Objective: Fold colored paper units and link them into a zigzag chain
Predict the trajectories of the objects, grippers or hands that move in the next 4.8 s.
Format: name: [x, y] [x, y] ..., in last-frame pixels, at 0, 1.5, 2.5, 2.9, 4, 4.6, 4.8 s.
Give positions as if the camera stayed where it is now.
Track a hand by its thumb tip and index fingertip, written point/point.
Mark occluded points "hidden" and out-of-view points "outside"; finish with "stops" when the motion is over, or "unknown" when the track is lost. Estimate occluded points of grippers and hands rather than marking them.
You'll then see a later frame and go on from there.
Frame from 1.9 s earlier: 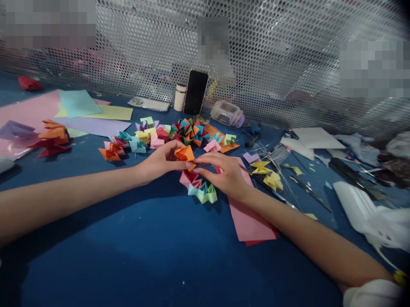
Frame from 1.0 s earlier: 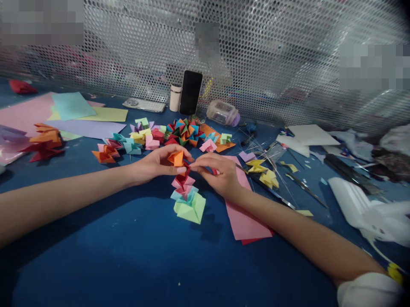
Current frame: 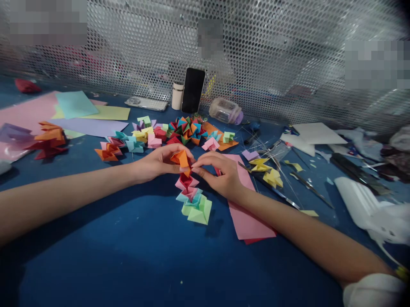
multicolored origami zigzag chain: [190, 189] [191, 183] [200, 167] [198, 174] [201, 178] [199, 178] [194, 177]
left hand: [188, 170]/[190, 159] [190, 164]/[186, 154] [189, 160]/[184, 148] [188, 161]/[188, 154] [188, 163]/[189, 160] [192, 161]/[190, 152] [190, 159]/[190, 158]
right hand: [194, 170]/[194, 169] [198, 168]/[198, 173] [201, 157]/[199, 152] [199, 163]/[198, 155] [204, 164]/[199, 159] [202, 162]/[210, 153] [199, 164]/[200, 146]

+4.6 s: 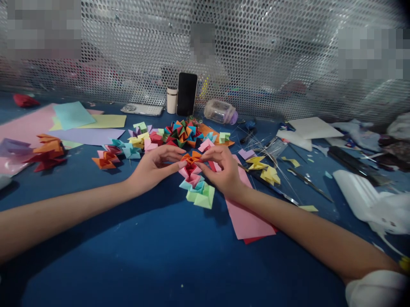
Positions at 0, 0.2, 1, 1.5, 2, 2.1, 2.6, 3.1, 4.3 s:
multicolored origami zigzag chain: [195, 180] [190, 180] [196, 184] [191, 166] [205, 173] [207, 181] [208, 198] [198, 197] [191, 201]
left hand: [187, 164]/[185, 156] [185, 162]/[185, 161] [187, 169]/[192, 165] [178, 159]/[182, 155] [187, 184]/[191, 164] [189, 191]/[194, 171] [183, 206]/[200, 185] [192, 216]/[188, 206] [196, 209]/[190, 208]
right hand: [197, 164]/[205, 155] [194, 167]/[194, 149] [196, 170]/[194, 165] [187, 180]/[195, 147] [213, 182]/[206, 154] [213, 191]/[206, 161] [229, 210]/[229, 180] [206, 229]/[206, 185] [198, 207]/[196, 202]

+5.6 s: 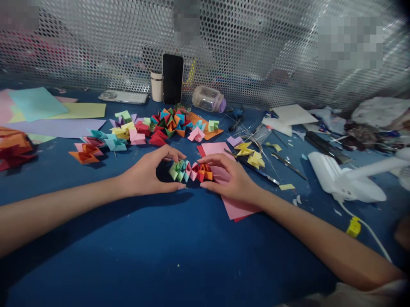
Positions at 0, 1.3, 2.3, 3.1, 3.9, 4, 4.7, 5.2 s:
multicolored origami zigzag chain: [191, 172] [184, 175] [183, 176] [196, 174] [197, 174] [196, 175] [183, 175] [171, 160]
left hand: [182, 187]/[180, 164] [178, 185]/[183, 168] [179, 185]/[183, 167] [193, 182]/[192, 176] [194, 182]/[196, 180] [193, 181]/[194, 179] [184, 182]/[191, 168] [150, 176]/[179, 142]
right hand: [203, 187]/[201, 162] [205, 188]/[205, 169] [212, 174]/[203, 165] [202, 171]/[196, 167] [205, 179]/[202, 167] [206, 179]/[202, 170] [210, 150]/[206, 151] [210, 117]/[199, 112]

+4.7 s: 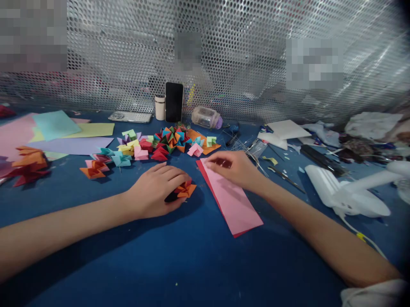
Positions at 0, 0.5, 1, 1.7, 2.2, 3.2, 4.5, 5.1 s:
multicolored origami zigzag chain: [183, 189] [171, 175] [171, 175] [171, 175] [171, 175] [171, 175] [171, 175] [179, 181]
pale yellow folded paper unit: [125, 149] [125, 149] [125, 149] [125, 149] [125, 149] [175, 155] [177, 157] [202, 188]
light green folded paper unit: [211, 141] [211, 141] [211, 141] [211, 143] [210, 139] [220, 150] stops
left hand: [183, 196]/[189, 182] [151, 191]/[178, 158] [157, 174]/[176, 161] [120, 145]/[134, 141] [120, 142]/[126, 142] [166, 159]/[169, 155] [170, 166]/[166, 157] [179, 192]/[187, 176]
right hand: [207, 166]/[203, 166] [207, 135]/[197, 131] [211, 133]/[206, 129] [211, 142]/[208, 140] [206, 131]/[206, 128] [171, 163]/[171, 146] [177, 170]/[177, 155] [201, 195]/[199, 187]

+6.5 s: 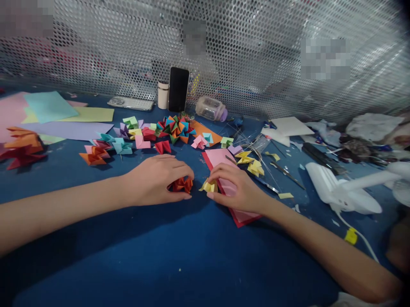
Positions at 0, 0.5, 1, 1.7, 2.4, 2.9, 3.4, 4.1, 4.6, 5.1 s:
multicolored origami zigzag chain: [181, 184] [179, 182] [179, 181] [178, 180] [181, 182] [178, 183] [180, 181] [172, 176] [188, 176] [190, 174]
pale yellow folded paper unit: [209, 186] [206, 175] [198, 176] [194, 180] [201, 176] [194, 184] [195, 178] [195, 176] [198, 176] [198, 174]
left hand: [190, 196]/[191, 181] [187, 193]/[190, 175] [189, 190]/[188, 182] [182, 186]/[187, 180] [181, 185]/[188, 176] [180, 185]/[187, 176] [181, 188]/[189, 172] [189, 188]/[188, 187] [188, 189]/[190, 189] [194, 187]/[189, 186]
right hand: [209, 195]/[209, 187] [211, 186]/[210, 174] [201, 187]/[202, 175] [196, 194]/[198, 181] [203, 188]/[202, 179] [196, 191]/[193, 186] [195, 182]/[194, 179] [194, 176]/[194, 179] [199, 171]/[197, 175] [200, 173]/[196, 175]

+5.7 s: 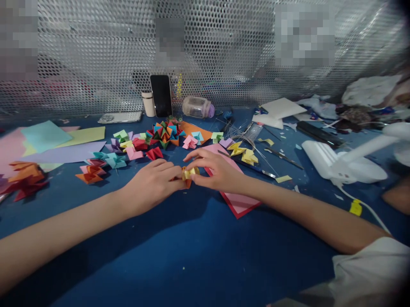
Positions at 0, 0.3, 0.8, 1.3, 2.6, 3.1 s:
multicolored origami zigzag chain: [184, 180] [181, 188] [177, 182] [171, 176] [167, 176] [162, 178]
left hand: [181, 185]/[185, 187] [178, 191]/[181, 196] [183, 188]/[180, 189] stops
right hand: [191, 177]/[185, 175] [190, 186]/[184, 184] [187, 181]/[182, 177] [187, 182]/[183, 180] [183, 175]/[182, 178] [183, 180]/[183, 184]

